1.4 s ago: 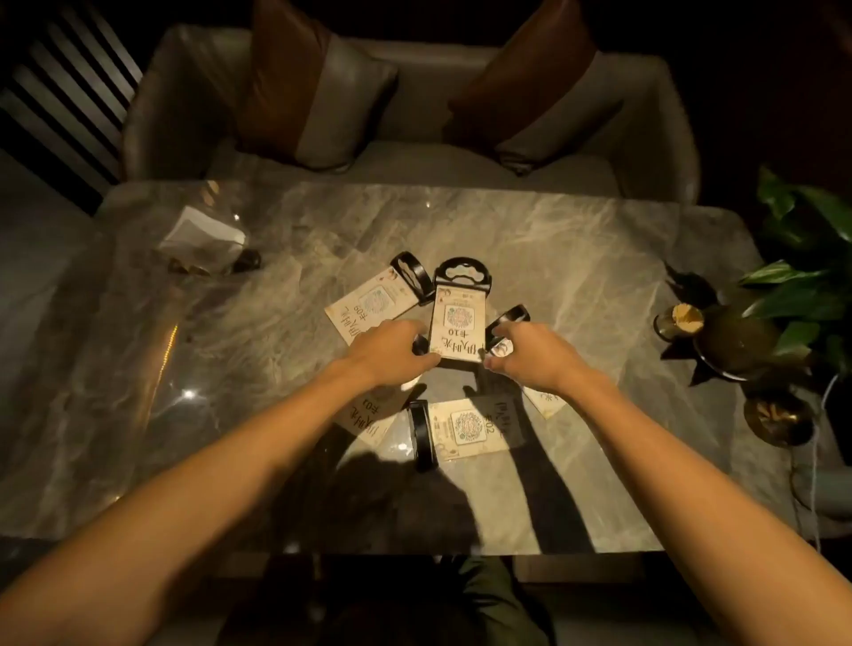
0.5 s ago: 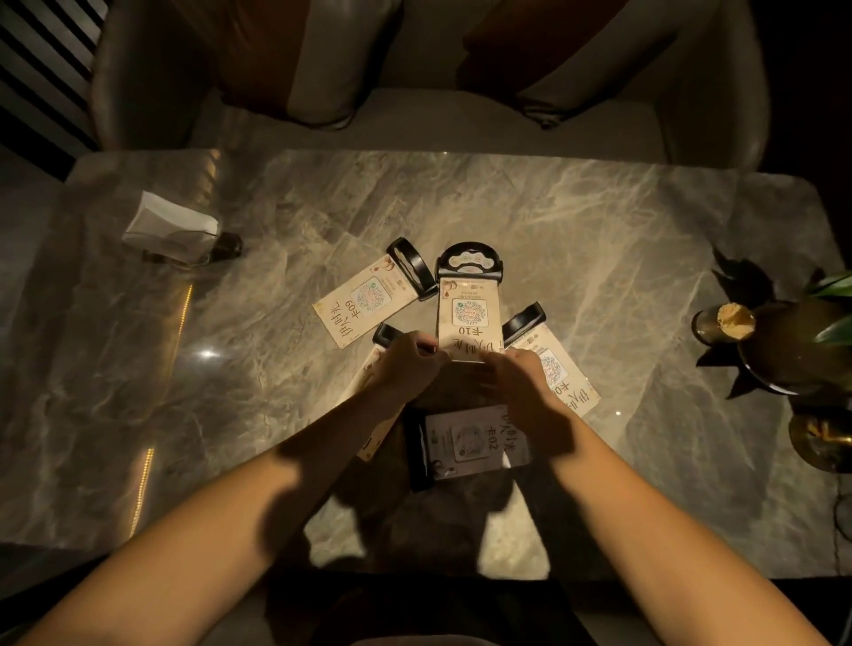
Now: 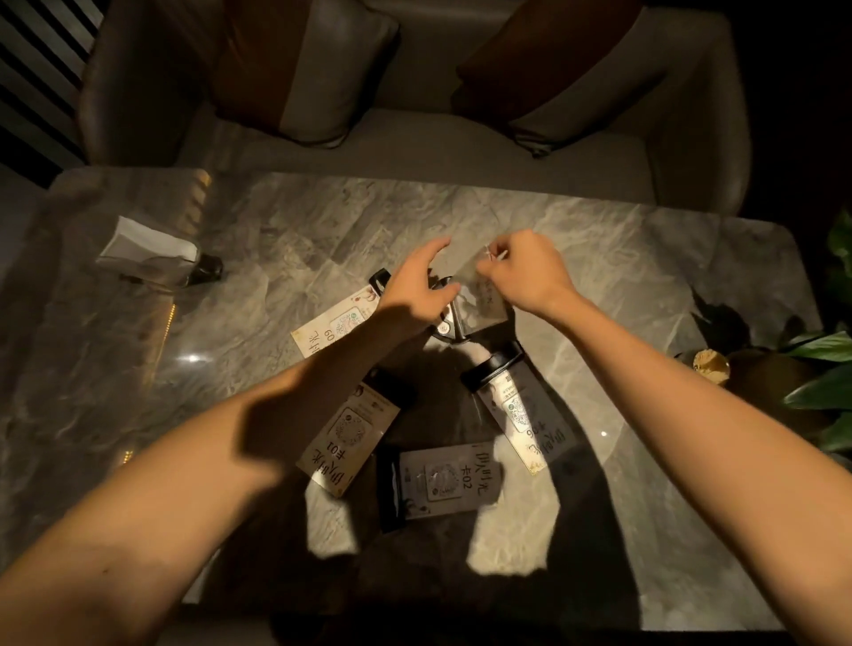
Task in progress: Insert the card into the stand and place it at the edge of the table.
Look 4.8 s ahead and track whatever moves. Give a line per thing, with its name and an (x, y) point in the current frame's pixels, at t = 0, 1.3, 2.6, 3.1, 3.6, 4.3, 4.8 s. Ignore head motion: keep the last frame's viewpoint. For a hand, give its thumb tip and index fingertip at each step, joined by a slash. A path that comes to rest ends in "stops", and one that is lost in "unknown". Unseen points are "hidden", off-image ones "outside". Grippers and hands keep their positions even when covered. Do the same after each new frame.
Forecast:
acrylic table sign 10 with black base: (470, 302) (447, 300) stops
acrylic table sign 06 with black base: (518, 406) (526, 411) (545, 371) (549, 362) stops
acrylic table sign 02 with black base: (439, 482) (439, 482) (439, 482) (444, 482) (455, 469) (494, 430) (494, 433)
left hand: (458, 287)/(449, 238) (507, 396)/(496, 365) (464, 447)/(460, 425) (457, 465)/(453, 445) (451, 438)/(456, 441) (458, 425)/(459, 415) (325, 429)/(312, 408)
right hand: (482, 265)/(491, 276) (551, 451)/(552, 465) (563, 359)/(567, 347) unknown

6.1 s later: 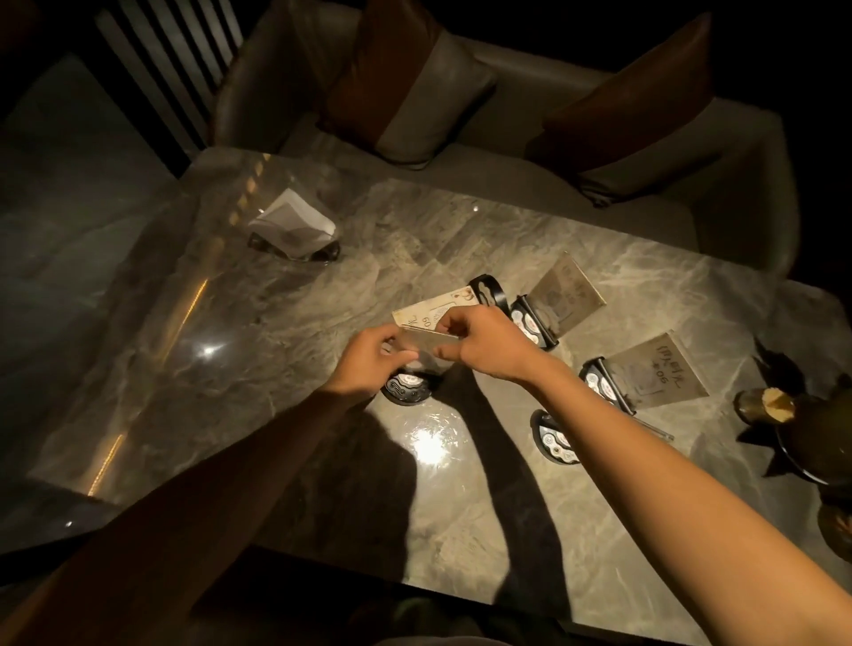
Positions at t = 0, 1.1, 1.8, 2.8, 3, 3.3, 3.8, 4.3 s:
acrylic table sign 06 with black base: (642, 376) (642, 376) (642, 376) (642, 376) (642, 376) (642, 376) (642, 376) (665, 374)
acrylic table sign 01 with black base: (419, 362) (347, 345) stops
acrylic table sign 09 with black base: (449, 305) (446, 317) (445, 332) (464, 362) (466, 365) (478, 366) stops
left hand: (406, 356)/(403, 347) (421, 341)/(418, 351) (426, 343)/(427, 346) (451, 348)/(444, 338) (458, 349)/(445, 335) (543, 314)/(527, 275) (697, 366)/(689, 307) (657, 353)/(665, 347)
right hand: (434, 347)/(435, 340) (438, 313)/(420, 283) (447, 315)/(442, 305) (493, 363)/(492, 365) (493, 371)/(492, 357) (554, 347)/(553, 318) (703, 370)/(748, 328) (705, 385)/(691, 374)

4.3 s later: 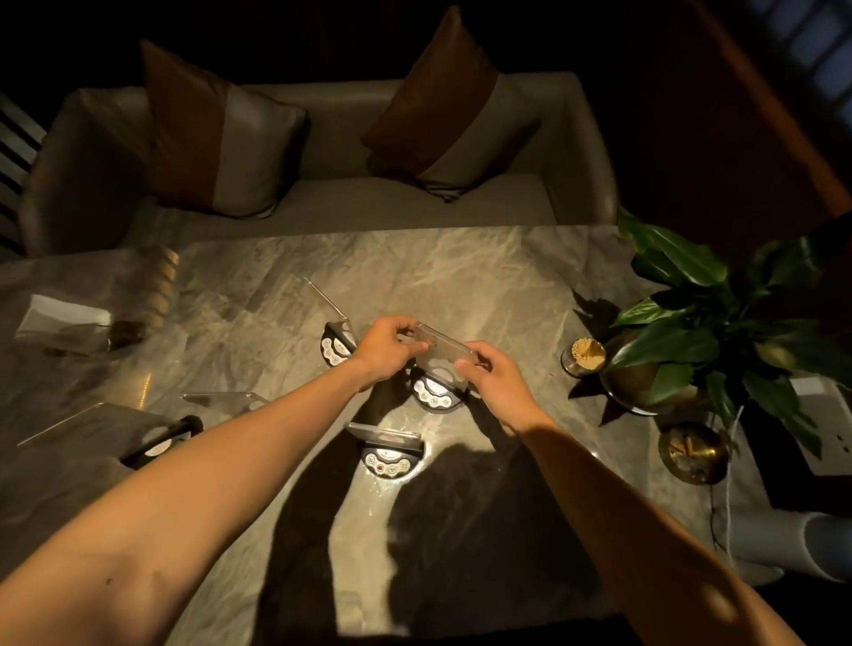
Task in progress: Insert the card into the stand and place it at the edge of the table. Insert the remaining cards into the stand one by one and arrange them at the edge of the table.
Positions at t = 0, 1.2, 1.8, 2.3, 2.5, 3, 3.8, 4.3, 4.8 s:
acrylic table sign 10 with black base: (333, 328) (333, 328) (333, 328) (333, 328) (333, 328) (333, 328) (369, 314) (515, 219) (564, 223)
acrylic table sign 06 with black base: (442, 366) (586, 186) (631, 206) (634, 214) stops
left hand: (426, 348)/(430, 341) (571, 151)/(562, 148) (624, 186)/(618, 183) (619, 188)/(604, 179) (582, 172)/(567, 166) (363, 216)/(343, 192) (338, 301)/(335, 288) (503, 202)/(502, 196) (555, 206)/(552, 203)
right hand: (465, 369)/(458, 360) (626, 136)/(622, 133) (672, 176)/(671, 178) (679, 188)/(679, 178) (688, 158)/(712, 138) (414, 219)/(423, 174) (389, 287)/(383, 281) (554, 180)/(551, 178) (603, 187)/(599, 188)

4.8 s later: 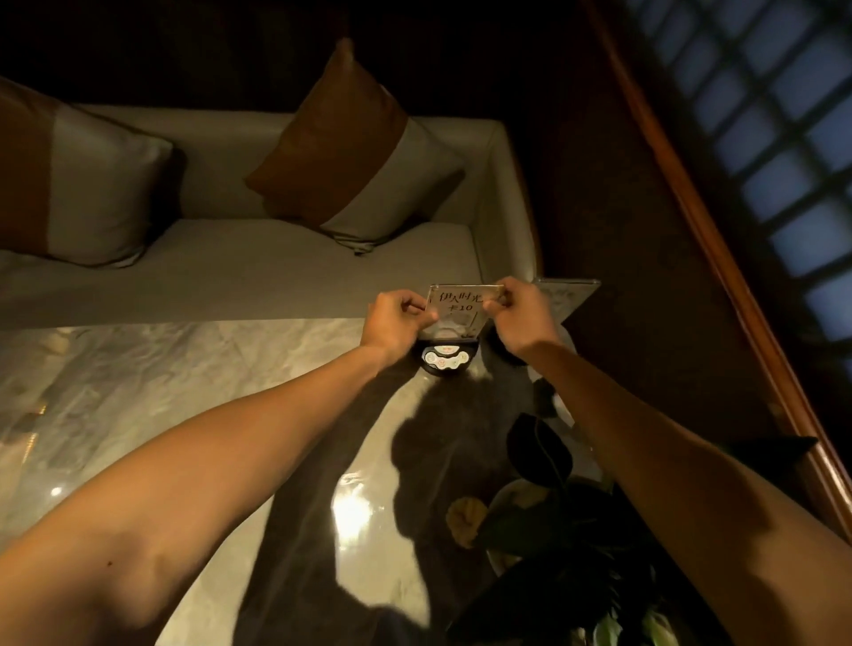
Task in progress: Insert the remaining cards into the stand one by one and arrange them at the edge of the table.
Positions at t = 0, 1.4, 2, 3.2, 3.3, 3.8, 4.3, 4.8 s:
acrylic table sign 10 with black base: (455, 326) (467, 312) stops
acrylic table sign 02 with black base: outside outside (223, 590) (358, 339) stops
acrylic table sign 09 with black base: outside outside outside outside outside outside outside (53, 503)
left hand: (434, 318)/(430, 314) outside (136, 606)/(130, 600) (315, 323)/(314, 309) (284, 324)/(284, 309) outside outside (14, 474)/outside
right hand: (492, 300)/(488, 298) outside (210, 583)/(201, 591) (378, 328)/(393, 297) (366, 327)/(390, 285) outside outside (73, 456)/(60, 453)

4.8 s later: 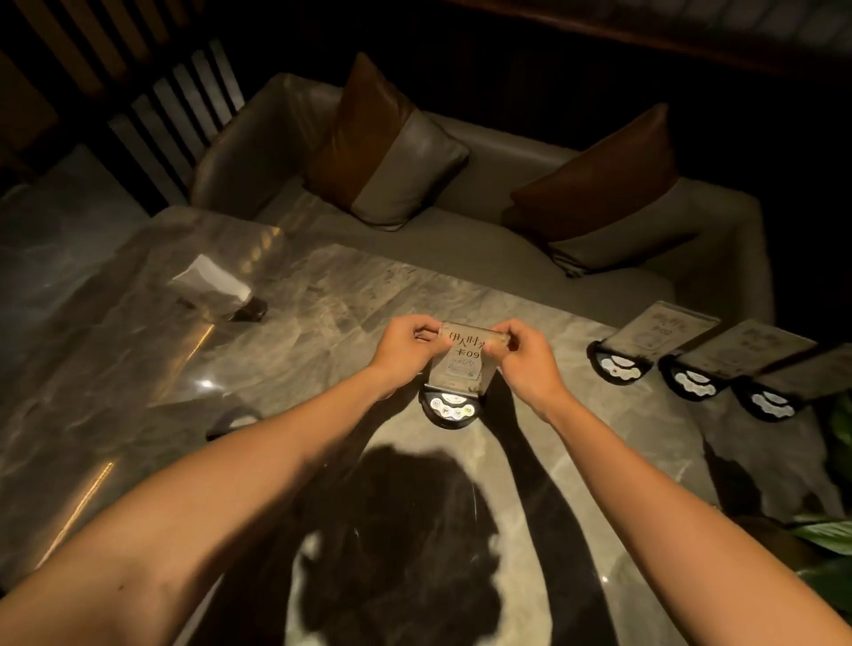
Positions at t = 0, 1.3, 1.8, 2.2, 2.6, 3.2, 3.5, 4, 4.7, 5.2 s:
acrylic table sign 10 with black base: (729, 357) (729, 357) (729, 357) (729, 357) (729, 357) (729, 357) (729, 357) (729, 357) (705, 358) (727, 358)
acrylic table sign 01 with black base: (226, 420) (226, 420) (216, 425) (291, 368) (443, 306) (482, 304) (486, 302) (479, 290) stops
acrylic table sign 09 with black base: (461, 373) (570, 312) stops
left hand: (447, 345)/(449, 338) (399, 280)/(400, 272) (200, 396)/(222, 369) (280, 346)/(279, 340) (433, 276)/(438, 275) (485, 281)/(487, 268) (491, 284)/(487, 248) (689, 309)/(680, 270) (786, 350)/(790, 328) (792, 340)/(793, 339)
right hand: (488, 347)/(488, 342) (423, 326)/(442, 281) (235, 410)/(225, 399) (314, 350)/(312, 347) (465, 285)/(462, 282) (524, 294)/(520, 267) (551, 293)/(546, 269) (759, 333)/(769, 292) outside outside

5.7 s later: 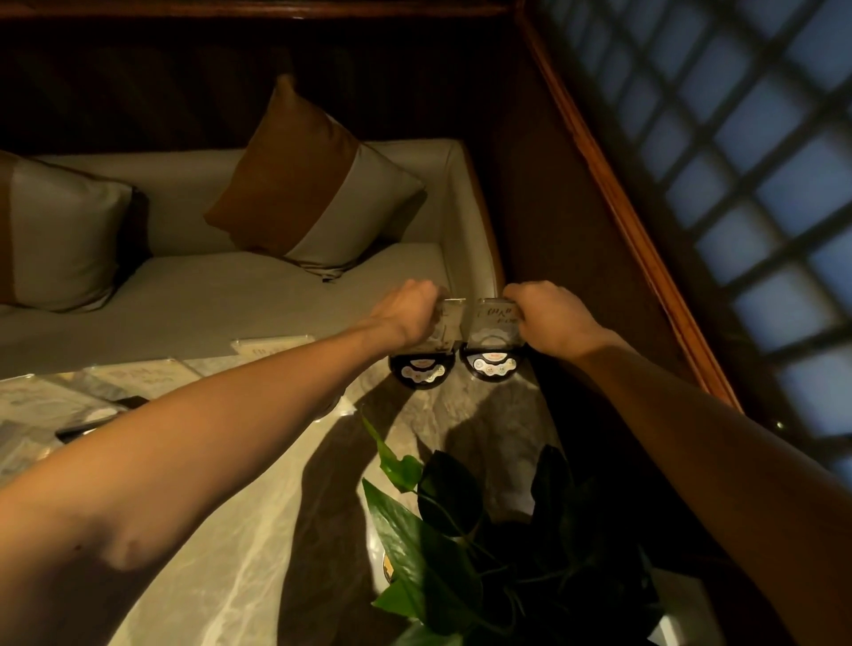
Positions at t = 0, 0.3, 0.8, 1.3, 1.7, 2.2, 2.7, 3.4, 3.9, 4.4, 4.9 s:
acrylic table sign 02 with black base: (286, 354) (286, 354) (286, 354) (286, 354) (286, 354) (292, 372) (324, 344) (336, 341) (335, 339) (308, 337) (308, 337)
acrylic table sign 09 with black base: (140, 377) (140, 377) (140, 377) (140, 377) (140, 377) (140, 377) (140, 377) (140, 377) (140, 377) (140, 377) (156, 397)
left hand: (431, 317)/(439, 313) (433, 315)/(442, 309) (437, 312)/(446, 303) (436, 318)/(451, 289) (351, 332)/(355, 294) (268, 350)/(271, 340) (309, 321)/(311, 316) (329, 318)/(328, 312) (330, 317)/(333, 310) (250, 334)/(256, 297) (133, 366)/(141, 361)
right hand: (519, 320)/(505, 307) (523, 322)/(509, 309) (523, 310)/(508, 305) (523, 314)/(508, 303) (513, 319)/(508, 283) (314, 337)/(301, 334) (347, 308)/(340, 307) (368, 308)/(361, 310) (370, 305)/(365, 305) (310, 311)/(317, 272) (170, 355)/(177, 360)

